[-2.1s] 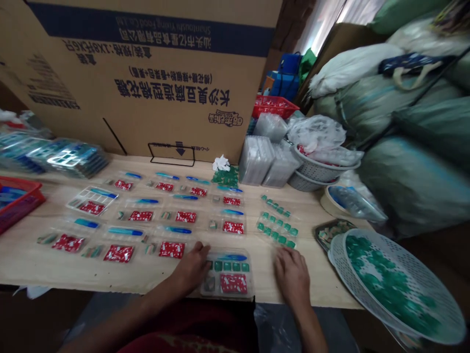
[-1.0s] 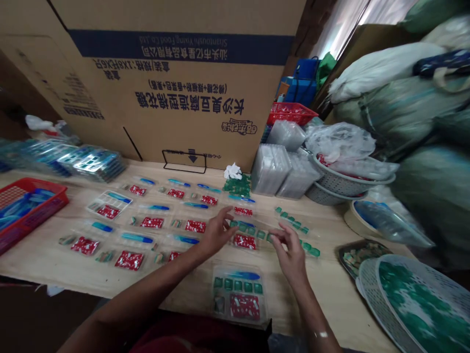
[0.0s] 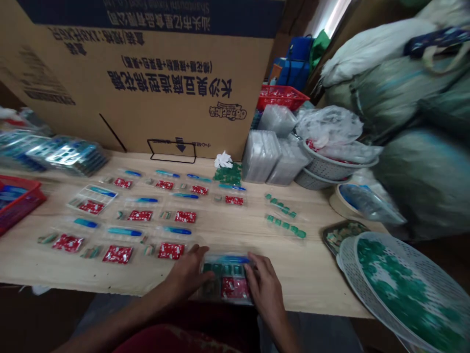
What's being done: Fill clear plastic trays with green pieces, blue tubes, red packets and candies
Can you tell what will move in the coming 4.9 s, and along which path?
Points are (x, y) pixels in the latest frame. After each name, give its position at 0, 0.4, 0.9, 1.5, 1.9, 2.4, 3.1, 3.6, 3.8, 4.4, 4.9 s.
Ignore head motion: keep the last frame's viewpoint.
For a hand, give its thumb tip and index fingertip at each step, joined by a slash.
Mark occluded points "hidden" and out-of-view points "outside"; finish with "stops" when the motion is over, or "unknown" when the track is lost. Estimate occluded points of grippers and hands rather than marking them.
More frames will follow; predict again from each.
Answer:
filled clear tray stack base: (228, 289) (228, 289) (228, 289) (228, 289) (228, 289) (228, 289) (228, 289) (228, 289) (228, 289) (253, 278) (231, 273)
clear insert with green pieces: (226, 268) (230, 272) (230, 272) (230, 272) (230, 272) (230, 272) (230, 272) (230, 272) (230, 272) (252, 268) (247, 268)
clear tray with blue tube and red packet: (228, 277) (230, 277) (230, 277) (230, 277) (230, 277) (230, 277) (230, 277) (230, 277) (230, 277) (254, 273) (229, 270)
clear insert with green pieces: (286, 227) (286, 227) (292, 246) (292, 259) (293, 244) (240, 216) (254, 220) stops
clear tray with blue tube and red packet: (231, 196) (231, 196) (236, 218) (240, 217) (240, 217) (240, 223) (252, 227) stops
clear insert with green pieces: (281, 205) (281, 205) (281, 205) (281, 205) (281, 205) (281, 205) (286, 216) (290, 233) (299, 244) (304, 247) (174, 281)
clear tray with blue tube and red packet: (168, 245) (168, 245) (168, 245) (168, 245) (168, 245) (168, 245) (168, 245) (183, 248) (183, 249) stops
left hand: (205, 277)/(208, 255) (228, 222)/(232, 206) (228, 234)/(230, 229) (271, 246)/(274, 247) (268, 239)/(277, 231) (227, 213)/(227, 199) (233, 224)/(235, 206) (179, 274)/(185, 259) (186, 279)/(191, 267) (238, 278)/(229, 244) (147, 285)/(156, 272)
right hand: (249, 268)/(247, 258) (292, 248)/(289, 251) (292, 271)/(290, 269) (293, 283)/(298, 266) (306, 267)/(306, 248) (256, 218)/(259, 208) (290, 233)/(290, 234) (295, 252)/(296, 252) (304, 265)/(306, 265) (311, 277)/(312, 277) (201, 302)/(190, 302)

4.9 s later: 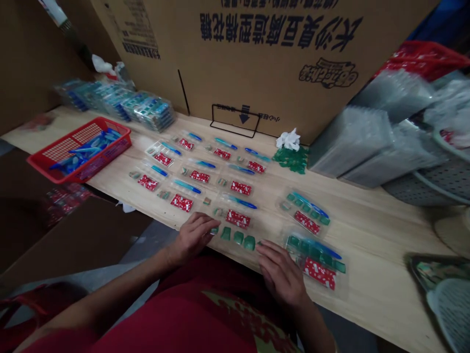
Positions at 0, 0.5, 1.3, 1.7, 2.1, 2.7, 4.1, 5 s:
clear insert with green pieces: (238, 237) (280, 222) (280, 223) (279, 223) (275, 221) (240, 201) (234, 213) (316, 248)
clear tray with blue tube and red packet: (236, 213) (236, 213) (236, 213) (236, 213) (236, 213) (236, 213) (234, 219) (316, 256)
left hand: (214, 231)/(222, 224) (206, 210)/(209, 214) (214, 217)/(216, 217) (217, 213)/(222, 217) (217, 213)/(222, 214) (219, 205)/(218, 196) (225, 228)/(222, 201) (296, 259)/(297, 233)
right hand: (260, 264)/(252, 260) (300, 250)/(295, 247) (300, 249)/(295, 248) (299, 249)/(295, 248) (294, 248)/(289, 247) (257, 211)/(258, 197) (254, 213)/(254, 202) (348, 265)/(347, 254)

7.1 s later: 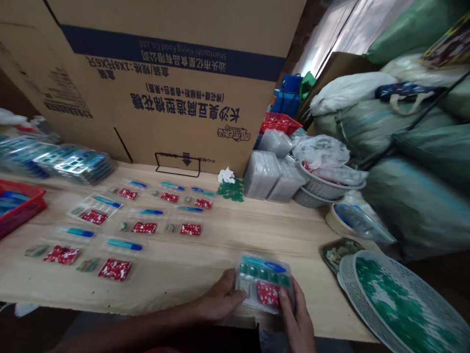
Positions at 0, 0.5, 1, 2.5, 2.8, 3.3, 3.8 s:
filled clear tray stack base: (264, 291) (281, 231) (284, 223) stops
clear insert with green pieces: (264, 275) (283, 221) (286, 213) stops
clear tray with blue tube and red packet: (264, 283) (282, 226) (285, 218) stops
stack of empty clear inserts: (363, 224) (363, 224) (363, 224) (363, 224) (363, 224) (359, 219) (378, 232)
left hand: (245, 292)/(245, 271) (270, 229)/(266, 227) (264, 220)/(257, 216) unknown
right hand: (284, 292)/(290, 278) (297, 229)/(295, 224) (293, 178)/(291, 171) (274, 172)/(271, 156) (338, 172)/(344, 167) (383, 221)/(386, 222) (416, 251)/(410, 247)

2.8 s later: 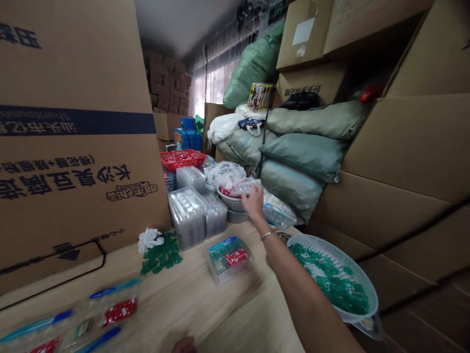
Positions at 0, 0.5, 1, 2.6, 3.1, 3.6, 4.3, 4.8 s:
stack of empty clear inserts: (279, 216) (276, 217) (288, 227) outside outside outside outside outside
handful of green pieces: hidden hidden hidden hidden hidden (281, 284) (258, 325) (258, 325)
right hand: (245, 194)/(246, 187) (286, 213)/(288, 213) (310, 232)/(307, 229) unknown

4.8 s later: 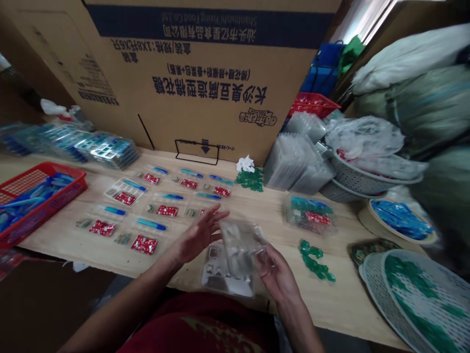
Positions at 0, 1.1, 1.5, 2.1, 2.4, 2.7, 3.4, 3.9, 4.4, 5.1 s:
empty clear plastic insert: (241, 245) (254, 233) (255, 230) (254, 229) (253, 230) (253, 233) hidden hidden hidden hidden
empty clear plastic insert: hidden hidden hidden hidden hidden hidden (255, 235) (256, 236) (266, 243) hidden
left hand: (212, 232)/(226, 209) (246, 248)/(248, 229) (246, 246)/(248, 229) (248, 243)/(247, 229) (247, 245)/(251, 228) (244, 215)/(237, 197) (246, 253)/(240, 239) (246, 248)/(242, 239) (244, 247)/(253, 245) (217, 167)/(221, 166)
right hand: (262, 243)/(256, 237) (254, 247)/(260, 243) (249, 244)/(251, 245) (248, 244)/(250, 246) (250, 246)/(250, 249) (264, 228)/(265, 232) (253, 251)/(259, 254) (253, 252)/(254, 256) (284, 249)/(279, 244) (259, 250)/(262, 254)

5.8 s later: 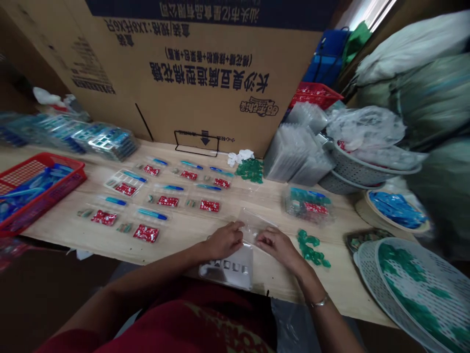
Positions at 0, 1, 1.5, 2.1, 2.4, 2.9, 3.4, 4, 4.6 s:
stack of empty clear inserts: (227, 267) (227, 267) (216, 280) (189, 260) (248, 213) (300, 129) (293, 129) stops
empty clear plastic insert: (254, 229) (264, 229) (273, 230) (282, 233) stops
empty clear plastic insert: hidden hidden (242, 236) (233, 245) (231, 252) (231, 245) (238, 260) (225, 267) (220, 256)
left hand: (240, 246)/(240, 247) (246, 215)/(245, 213) (221, 257)/(222, 251) (174, 246)/(171, 240) (234, 199)/(231, 195) (290, 125)/(288, 122) (219, 247)/(224, 245) (207, 280)/(205, 261) (204, 256)/(205, 249)
right hand: (257, 242)/(258, 246) (284, 242)/(281, 246) (267, 234)/(265, 235) (235, 266)/(243, 264) (237, 268)/(239, 266) (230, 267)/(233, 268) (267, 279)/(266, 291) (247, 280)/(247, 282) (239, 258)/(234, 250)

